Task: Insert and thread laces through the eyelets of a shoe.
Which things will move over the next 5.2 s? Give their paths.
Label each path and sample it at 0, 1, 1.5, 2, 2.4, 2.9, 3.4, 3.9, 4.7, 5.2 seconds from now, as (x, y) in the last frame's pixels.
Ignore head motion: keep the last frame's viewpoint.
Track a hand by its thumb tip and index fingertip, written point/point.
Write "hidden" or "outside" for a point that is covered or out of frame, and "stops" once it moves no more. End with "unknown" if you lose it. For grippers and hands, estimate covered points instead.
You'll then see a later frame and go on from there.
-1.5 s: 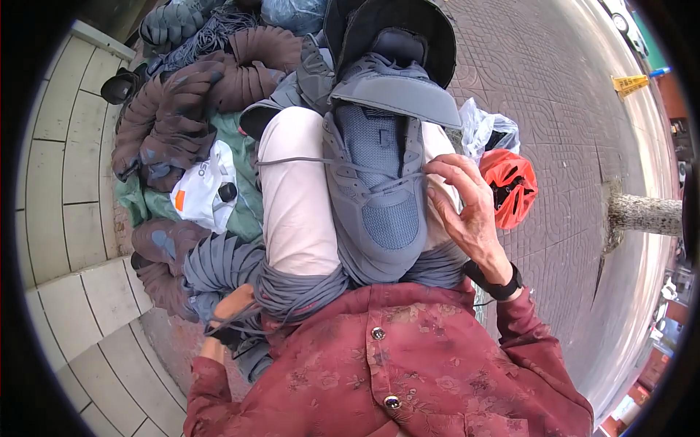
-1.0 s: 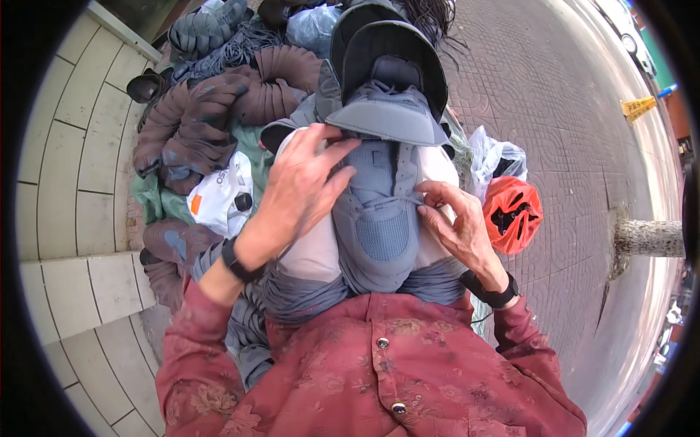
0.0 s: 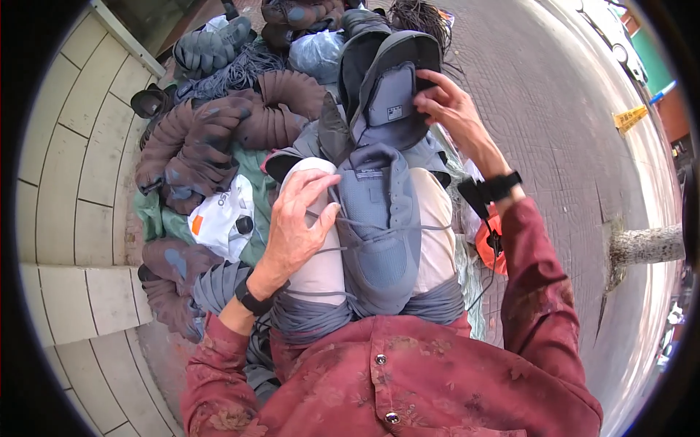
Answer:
stack of grey shoe uppers with black lining: (389, 90) (388, 104) stops
left hand: (332, 209)/(339, 183) (344, 234)/(347, 214) (322, 225)/(314, 219) (313, 213)/(307, 210) (318, 221)/(311, 216) (328, 259)/(315, 254) (202, 252)/(212, 253) (119, 284)/(121, 275) (336, 234)/(333, 236) (319, 244)/(315, 246)
right hand: (419, 101)/(417, 76) (441, 229)/(441, 227) (446, 212)/(449, 212) (448, 209)/(452, 213) (456, 207)/(459, 207) (466, 216)/(474, 218) (460, 213)/(464, 222) (495, 215)/(490, 216) (551, 229)/(547, 228) (419, 221)/(414, 216)

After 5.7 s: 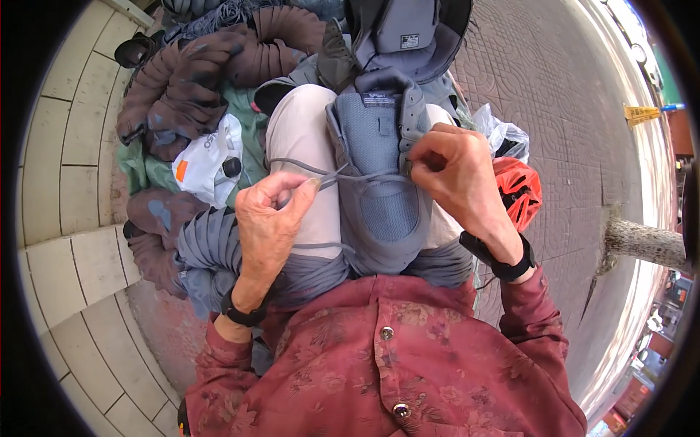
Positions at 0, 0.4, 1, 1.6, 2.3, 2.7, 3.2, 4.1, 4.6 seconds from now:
grey mesh shoe upper: (382, 175) (374, 179) (373, 187) (380, 189) (379, 196) (391, 179) (392, 182) (378, 180) (378, 175)
grey shoelace: (377, 177) (351, 177) (345, 171) (342, 175) (337, 170) (407, 185) (410, 163) (369, 169) (372, 165)
left hand: (309, 184)/(305, 188) (321, 188)/(318, 189) (335, 183)/(336, 165) (342, 178)/(344, 186) (337, 173)/(332, 163) (375, 156)/(384, 148) (394, 161)/(392, 157) (214, 164)/(212, 162) (175, 152)/(174, 151)
right hand: (423, 167)/(421, 157) (384, 180)/(370, 152) (366, 171)/(360, 157) (372, 174)/(361, 164) (360, 176)/(358, 168) (479, 95)/(482, 102) (424, 162)/(428, 166) (399, 189)/(404, 177) (407, 183)/(410, 173)

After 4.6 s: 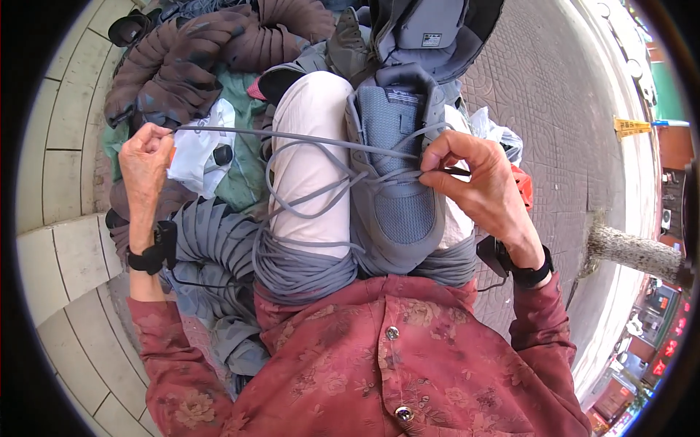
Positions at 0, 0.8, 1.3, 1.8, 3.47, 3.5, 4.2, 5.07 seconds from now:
grey mesh shoe upper: (398, 173) (397, 163) (402, 166) (403, 169) (416, 166) (416, 166) (404, 170) (394, 168)
grey shoelace: (388, 162) (387, 168) (392, 162) (401, 164) (394, 158) (394, 158) (408, 154) (393, 164)
left hand: (167, 137)/(166, 135) (105, 162)/(105, 164) (294, 159)/(300, 136) (377, 184)/(375, 172) (373, 169)/(387, 150) (375, 166)/(388, 146) (386, 162)/(391, 144) (346, 177)/(343, 169)
right hand: (425, 183)/(430, 173) (420, 162)/(418, 149) (422, 146)/(419, 134) (421, 147)/(425, 140) (564, 75)/(566, 75) (556, 72)/(558, 68) (426, 177)/(432, 170) (419, 149)/(417, 127)

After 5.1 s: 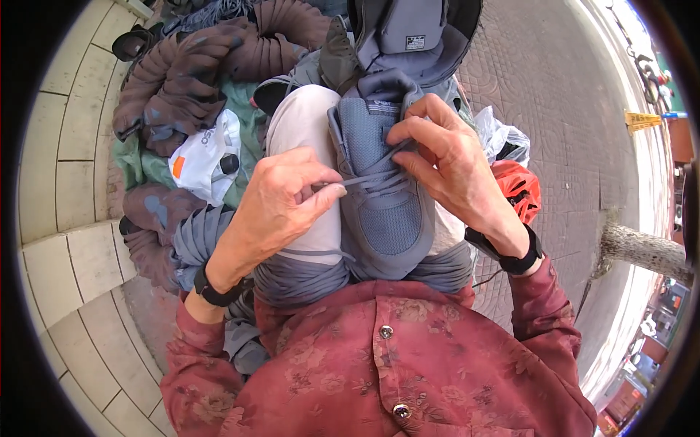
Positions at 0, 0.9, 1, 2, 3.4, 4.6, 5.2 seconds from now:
grey shoelace: (377, 175) (383, 171) (383, 171) (382, 166) (383, 178) (359, 176) (406, 152)
left hand: (332, 189)/(329, 180) (192, 163)/(200, 163) (175, 164)/(185, 157) (330, 176)/(334, 180) (344, 166)/(334, 173) (327, 164)/(332, 156) (397, 153)/(396, 144)
right hand: (404, 158)/(400, 136) (463, 160)/(464, 154) (466, 158)/(468, 153) (563, 191)/(561, 188) (413, 157)/(424, 149) (398, 143)/(383, 122) (419, 161)/(424, 158)

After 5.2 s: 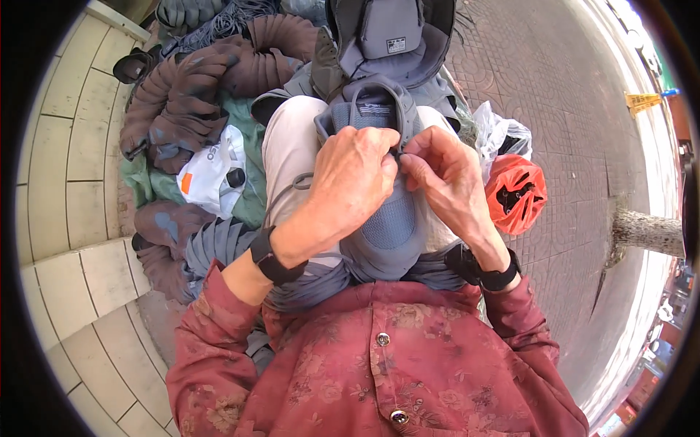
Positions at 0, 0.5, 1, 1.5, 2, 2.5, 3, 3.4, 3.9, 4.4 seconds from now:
grey shoelace: (394, 153) (380, 163) (361, 168) (376, 165) (364, 164) (370, 167) (370, 165) (374, 165) (379, 161) (370, 154)
left hand: (384, 154)/(383, 146) (247, 151)/(250, 139) (237, 167)/(239, 161) (110, 169)/(108, 164) (324, 194)/(327, 181) (333, 189)/(334, 180) (342, 184)/(339, 189) (348, 183)/(344, 192) (334, 157)/(344, 133) (343, 162)/(339, 146)
right hand: (407, 160)/(411, 157) (480, 118)/(483, 109) (393, 177)/(396, 165) (399, 165)/(393, 149) (384, 130)/(379, 122) (387, 134)/(386, 125) (403, 130)/(405, 124) (456, 105)/(459, 102) (486, 87)/(483, 83) (394, 145)/(389, 137)

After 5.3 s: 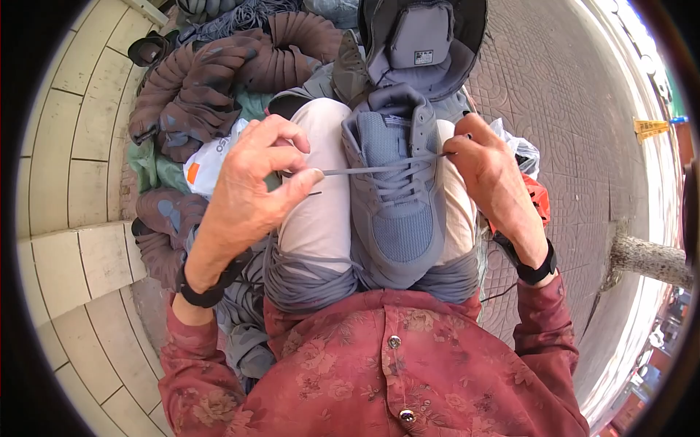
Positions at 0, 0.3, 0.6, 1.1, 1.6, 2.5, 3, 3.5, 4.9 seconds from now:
grey shoelace: (392, 168) (400, 165) (395, 169) (365, 126) (381, 162) (384, 166) (389, 187) (401, 175) (366, 152)
left hand: (306, 173)/(294, 173) (125, 121)/(156, 127) (66, 117)/(82, 93) (53, 103)/(67, 75) (75, 141)/(82, 124) unknown
right hand: (452, 157)/(452, 149) (490, 137)/(482, 131) (451, 165)/(444, 156) (407, 164)/(398, 151) (407, 213)/(398, 202) (388, 148)/(397, 141) (396, 177)/(397, 161) (437, 171)/(429, 162) (384, 196)/(391, 184)

